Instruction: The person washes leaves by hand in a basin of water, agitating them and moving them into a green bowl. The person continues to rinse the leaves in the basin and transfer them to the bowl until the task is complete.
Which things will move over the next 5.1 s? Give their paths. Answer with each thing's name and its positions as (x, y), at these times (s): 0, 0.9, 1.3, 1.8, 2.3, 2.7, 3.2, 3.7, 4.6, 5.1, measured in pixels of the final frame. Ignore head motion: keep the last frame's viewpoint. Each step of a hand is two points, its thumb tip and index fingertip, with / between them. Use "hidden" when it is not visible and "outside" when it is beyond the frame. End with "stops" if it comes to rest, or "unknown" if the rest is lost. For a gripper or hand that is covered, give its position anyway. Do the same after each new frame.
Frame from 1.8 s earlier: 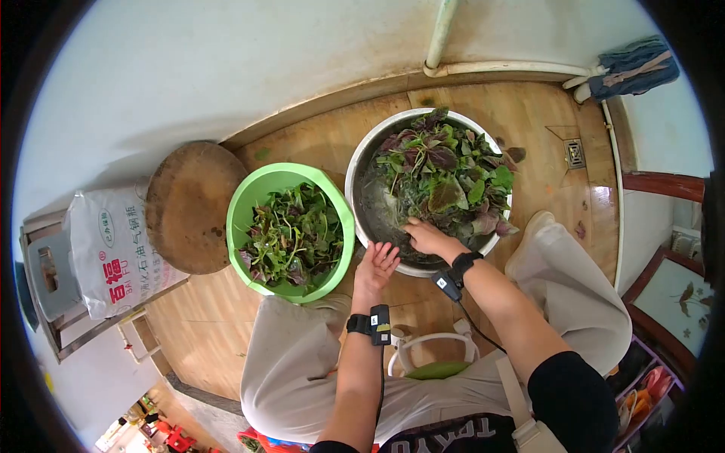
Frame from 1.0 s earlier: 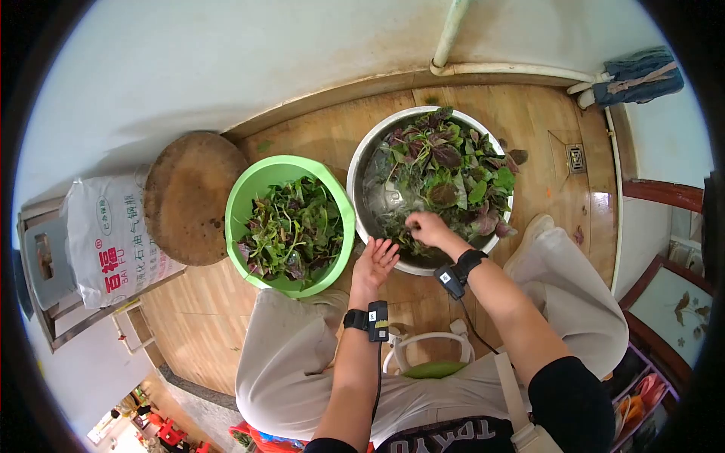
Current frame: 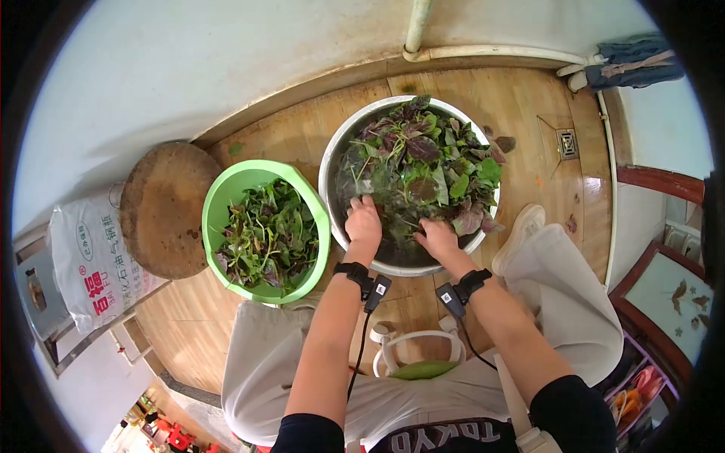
bunch of green and purple leaves: (400, 226) (407, 223) (401, 221) (403, 232) (407, 229) (412, 226) (359, 243) (251, 242) (258, 243) (257, 242)
left hand: (377, 218)/(368, 207) (403, 233)/(394, 217) (385, 225)/(373, 216) (387, 238)/(388, 223) (396, 232)/(396, 215) (419, 235)/(412, 217) (360, 249)/(350, 227) (266, 257)/(244, 237) (280, 233)/(257, 211) (267, 247)/(242, 225)
right hand: (419, 240)/(420, 231) (412, 245)/(417, 219) (418, 236)/(422, 219) (416, 249)/(406, 233) (412, 243)/(416, 215) (418, 251)/(412, 220) (449, 254)/(445, 248) (449, 257)/(445, 257) (404, 252)/(398, 234) (447, 227)/(443, 218)

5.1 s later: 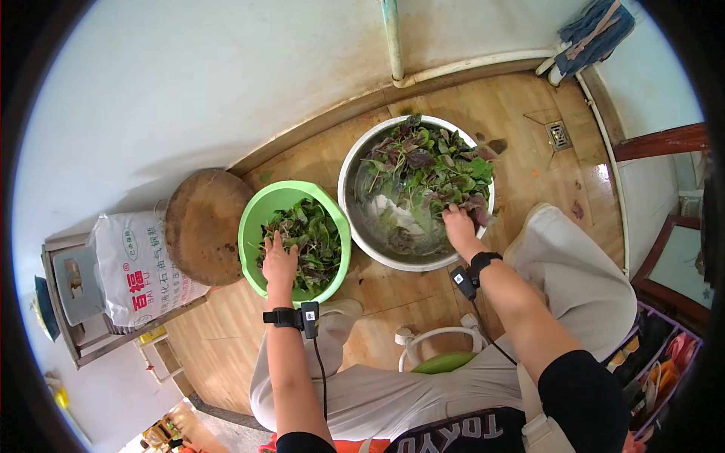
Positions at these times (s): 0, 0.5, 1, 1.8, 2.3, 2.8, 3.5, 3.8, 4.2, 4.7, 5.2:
bunch of green and purple leaves: (451, 206) (383, 216) (415, 231) (416, 237) (412, 233) (417, 231) (416, 239) (415, 233) (409, 231) (412, 226) (415, 228)
left hand: (296, 248)/(275, 231) (351, 234)/(341, 218) (400, 241)/(400, 230) (402, 244)/(399, 234) (391, 226)/(384, 220) (409, 230)/(406, 224) (408, 244)/(405, 227) (407, 241)/(402, 226) (394, 229)/(392, 220) (385, 226)/(386, 202) (408, 216)/(407, 215)
right hand: (452, 223)/(447, 216) (401, 234)/(392, 220) (443, 240)/(433, 236) (439, 237)/(425, 227) (434, 240)/(433, 234) (422, 241)/(421, 228) (432, 244)/(420, 235) (432, 242)/(418, 233) (427, 233)/(415, 220) (436, 237)/(432, 214) (417, 240)/(419, 220)

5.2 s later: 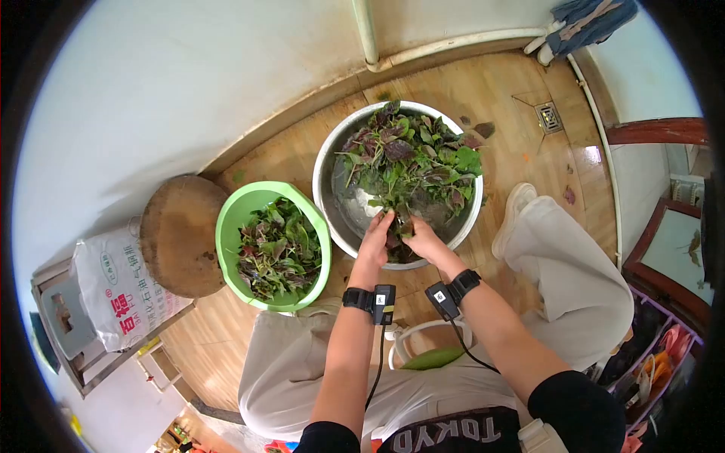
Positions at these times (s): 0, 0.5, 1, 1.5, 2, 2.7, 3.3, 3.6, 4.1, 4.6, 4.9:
bunch of green and purple leaves: (398, 225) (398, 233) (245, 259) (259, 258) (260, 268) hidden hidden hidden hidden hidden hidden
bunch of green and purple leaves: hidden hidden hidden hidden (451, 185) (431, 210) (392, 235) stops
left hand: (390, 213)/(389, 210) (389, 229)/(372, 211) (256, 264)/(234, 251) (277, 264)/(252, 253) (311, 246)/(311, 234) (366, 262)/(341, 233) (367, 262)/(342, 231) stops
right hand: (401, 238)/(402, 216) (423, 245)/(421, 217) (437, 240)/(435, 222) (438, 233)/(434, 219) (447, 212)/(443, 206) (430, 230)/(426, 222) (452, 204)/(449, 193) (480, 209)/(478, 206) (454, 196)/(450, 176) (420, 224)/(414, 208) (493, 182)/(493, 175)

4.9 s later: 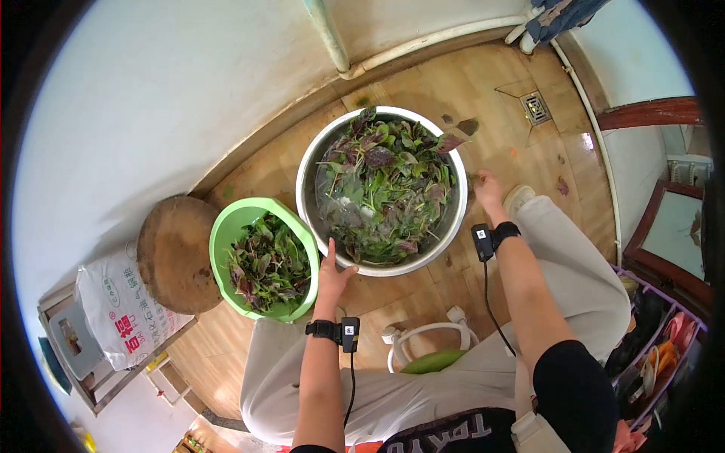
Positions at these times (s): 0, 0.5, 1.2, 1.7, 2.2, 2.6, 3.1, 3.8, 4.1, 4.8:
bunch of green and purple leaves: (374, 242) (374, 242) (374, 242) (375, 229) (389, 220) (385, 226) (385, 229) (379, 223) (389, 237) (390, 226)
left hand: (356, 270)/(330, 239) (356, 268)/(330, 237) (356, 268)/(328, 241) (348, 243)/(344, 232) (365, 232)/(359, 227) (373, 249)/(371, 229) (356, 229)/(352, 220) (360, 230)/(354, 228) (380, 248)/(379, 239) (365, 224)/(357, 209)
right hand: (479, 180)/(479, 173) (471, 133)/(466, 128) (405, 228)/(395, 212) (406, 221)/(400, 210) (423, 205)/(420, 200) (404, 230)/(391, 218) (420, 225)/(412, 214) (405, 226)/(398, 213) (406, 242)/(388, 231) (421, 202)/(421, 198)

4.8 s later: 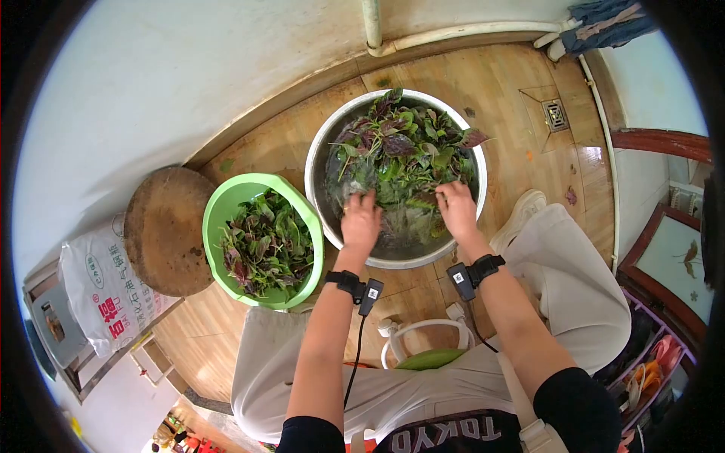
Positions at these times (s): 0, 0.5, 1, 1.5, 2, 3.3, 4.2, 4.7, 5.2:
bunch of green and purple leaves: (406, 217) (407, 228) (392, 230) (399, 224) (395, 219) (391, 235) (250, 251) (246, 244) (254, 240)
left hand: (377, 213)/(370, 195) (394, 236)/(396, 225) (382, 236)/(379, 211) (369, 219)/(368, 210) (379, 228)/(371, 208) (389, 236)/(379, 219) (280, 263)/(258, 245) (255, 256)/(237, 249) (355, 248)/(353, 237)
right hand: (440, 196)/(440, 192) (448, 152)/(450, 139) (403, 225)/(389, 210) (428, 220)/(426, 217) (412, 228)/(408, 207) (422, 248)/(412, 227) (450, 244)/(444, 232) (417, 226)/(411, 220) (415, 227)/(407, 213)

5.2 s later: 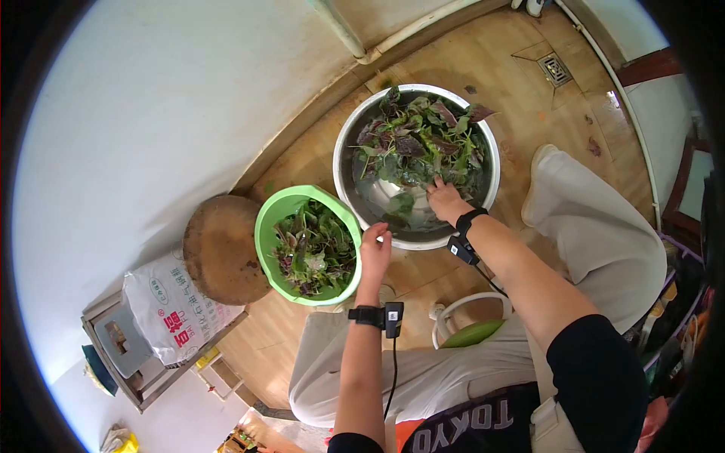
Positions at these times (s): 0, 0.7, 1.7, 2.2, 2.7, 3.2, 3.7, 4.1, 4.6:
bunch of green and purple leaves: (434, 181) (407, 202) (414, 208) (419, 207) (398, 212) (414, 206) (421, 202) (424, 204) (428, 213)
left hand: (386, 233)/(383, 224) (409, 244)/(400, 225) (421, 253)/(402, 230) (421, 253)/(402, 230) (421, 253)/(402, 230) (416, 245)/(398, 224) (410, 222)/(404, 199) (404, 210)/(402, 202) (411, 213)/(408, 205)
right hand: (443, 207)/(434, 196) (415, 199)/(406, 187) (434, 216)/(420, 207) (448, 201)/(435, 192) (413, 221)/(397, 211) (445, 203)/(430, 194) (442, 218)/(425, 191) (447, 207)/(430, 189) (444, 211)/(433, 203)

